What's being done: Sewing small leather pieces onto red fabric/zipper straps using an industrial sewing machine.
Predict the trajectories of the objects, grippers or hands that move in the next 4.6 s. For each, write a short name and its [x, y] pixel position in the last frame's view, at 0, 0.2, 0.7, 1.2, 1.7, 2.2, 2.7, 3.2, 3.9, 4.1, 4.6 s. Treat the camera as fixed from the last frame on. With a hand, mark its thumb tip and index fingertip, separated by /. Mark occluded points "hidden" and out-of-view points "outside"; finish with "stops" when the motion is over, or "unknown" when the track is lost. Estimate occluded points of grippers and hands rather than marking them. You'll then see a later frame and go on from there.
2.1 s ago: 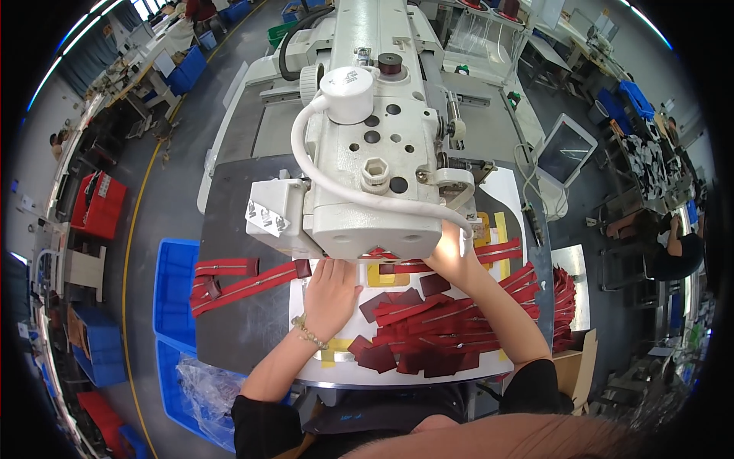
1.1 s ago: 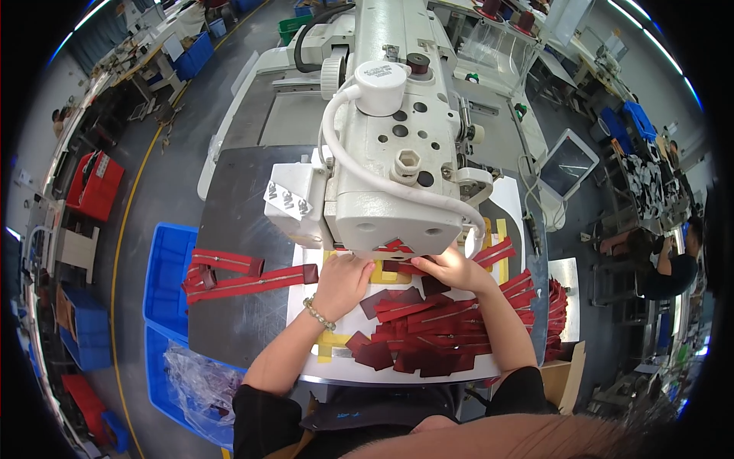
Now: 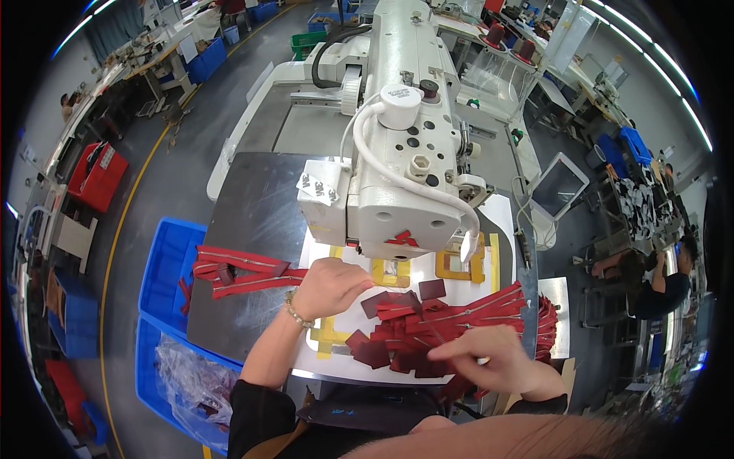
red zipper strap with leather tab: [431, 337] [372, 364] [299, 331] [249, 322] [262, 307] stops
small maroon leather piece: [430, 367] [430, 367] [430, 367] [430, 367] [431, 366] [433, 367] [407, 388] [413, 351] [413, 343] stops
left hand: [372, 284]/[362, 283] [355, 266]/[352, 273] [315, 304]/[323, 291] [316, 300]/[321, 279] [378, 364]/[376, 330] [379, 364]/[376, 343] [395, 395]/[410, 389] [411, 360]/[408, 355] [406, 346]/[400, 345] [406, 345]/[400, 345] [411, 342]/[404, 342]
right hand: [450, 363]/[431, 349] [375, 401]/[347, 390] [324, 415]/[290, 379] [405, 394]/[395, 379] [433, 379]/[430, 368] [433, 373]/[434, 363] [409, 377]/[406, 376] [416, 354]/[419, 347] [413, 351]/[417, 344] stops

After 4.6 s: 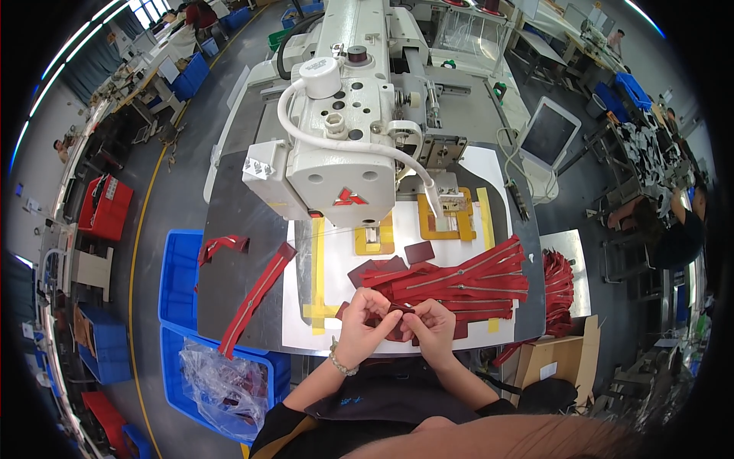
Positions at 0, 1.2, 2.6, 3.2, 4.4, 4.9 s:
small maroon leather piece: [400, 309] [402, 305] [379, 240] [375, 235] stops
left hand: [395, 309]/[388, 310] [399, 310]/[392, 315] [368, 281]/[368, 255] [360, 262]/[369, 242] [342, 261]/[357, 253] [397, 290]/[398, 276]
right hand: [405, 316]/[409, 316] [408, 310]/[412, 313] [381, 235]/[388, 242] [378, 232]/[385, 239] [400, 255]/[383, 242] [475, 265]/[469, 258]

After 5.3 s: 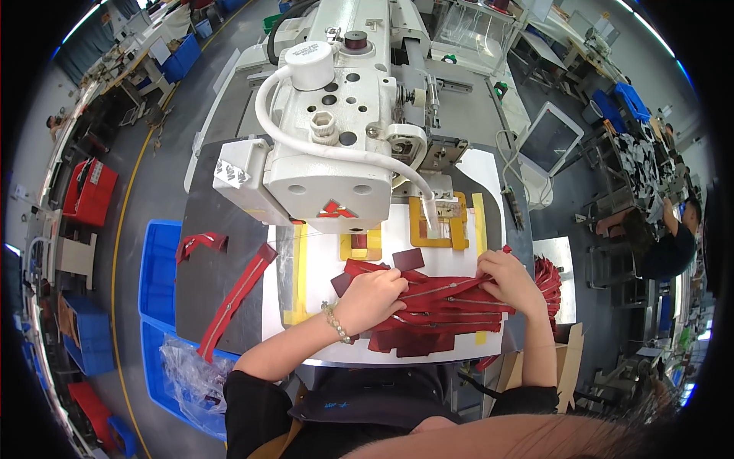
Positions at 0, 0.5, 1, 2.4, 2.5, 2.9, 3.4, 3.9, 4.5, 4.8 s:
red zipper strap: [442, 287] [436, 285] [437, 277] [426, 239] [427, 240] [454, 241] [459, 240] [462, 246] hidden hidden
left hand: [401, 310]/[398, 295] [395, 299]/[390, 293] [387, 294]/[387, 291] [401, 300]/[380, 237] [400, 300]/[377, 237] [396, 317]/[384, 274] [385, 323]/[381, 294] [388, 319]/[383, 272] [393, 324]/[387, 278] [393, 325]/[387, 279]
right hand: [485, 284]/[484, 276] [483, 280]/[484, 274] [477, 283]/[480, 274] [446, 260]/[439, 229] [447, 262]/[443, 228] [396, 230]/[393, 212] [407, 259]/[395, 246] [421, 276]/[402, 267] [430, 267]/[417, 258] [432, 264]/[417, 257]

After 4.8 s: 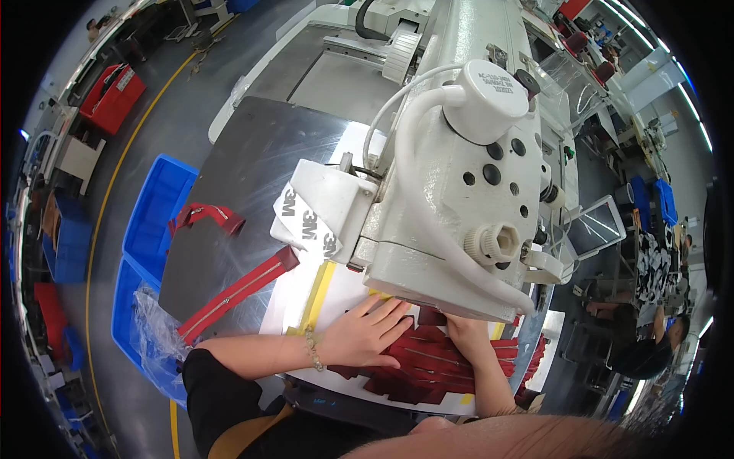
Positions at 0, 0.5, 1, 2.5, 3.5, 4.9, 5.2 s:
red zipper strap: hidden hidden hidden [513, 316] [499, 309] [463, 296] [462, 296]
left hand: [396, 367]/[405, 321] [395, 366]/[405, 321] [393, 364]/[405, 320] [407, 361]/[423, 319] [368, 300]/[371, 273] [370, 297]/[384, 284] [367, 291]/[378, 271]
right hand: [448, 314]/[439, 303] [445, 313]/[442, 304] [439, 313]/[434, 293] [428, 318]/[419, 299] [416, 309]/[415, 297] [405, 305]/[403, 286] [404, 305]/[401, 282]

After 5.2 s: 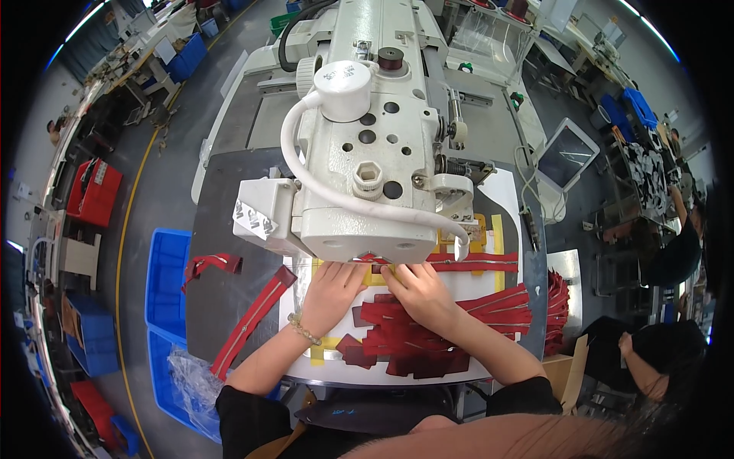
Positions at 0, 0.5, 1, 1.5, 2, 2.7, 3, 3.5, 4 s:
red zipper strap: [450, 263] [448, 258] [454, 260] [448, 257] [461, 242] [463, 243] [429, 265] [425, 266] [433, 269]
left hand: [362, 288]/[365, 265] [361, 282]/[374, 262] [358, 282]/[370, 262] [354, 281]/[357, 257] [359, 267]/[354, 234] [359, 271]/[345, 257] [361, 286]/[341, 262] [359, 282]/[351, 263] [353, 270]/[353, 271]
right hand: [400, 289]/[389, 269] [400, 286]/[390, 267] [397, 288]/[387, 267] [390, 292]/[388, 277] [394, 275]/[394, 264] [404, 268]/[404, 264] [405, 235]/[408, 219] [407, 257]/[410, 235] [406, 259]/[409, 257]

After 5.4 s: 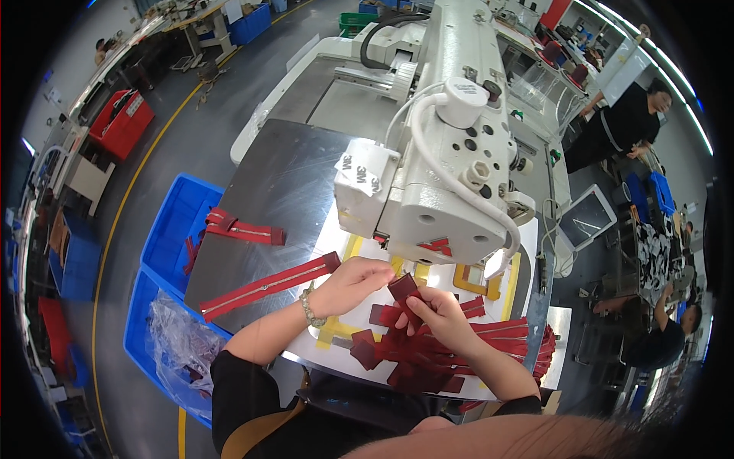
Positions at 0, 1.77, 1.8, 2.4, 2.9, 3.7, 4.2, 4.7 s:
red zipper strap: [415, 319] [344, 335] [346, 338] [342, 315] [369, 329] stops
small maroon leather piece: [403, 288] [363, 282] [364, 282] [354, 262] stops
small maroon leather piece: [407, 379] [407, 379] [407, 379] [407, 379] [407, 375] [448, 385] [413, 396] [419, 348]
left hand: [394, 278]/[384, 288] [367, 268]/[337, 277] unknown
right hand: [408, 302]/[399, 308] [339, 385]/[321, 375] [338, 386]/[319, 376] [369, 423]/[357, 398] [405, 393]/[405, 371] [422, 396]/[426, 384] [404, 380]/[404, 379] [408, 356]/[411, 343]

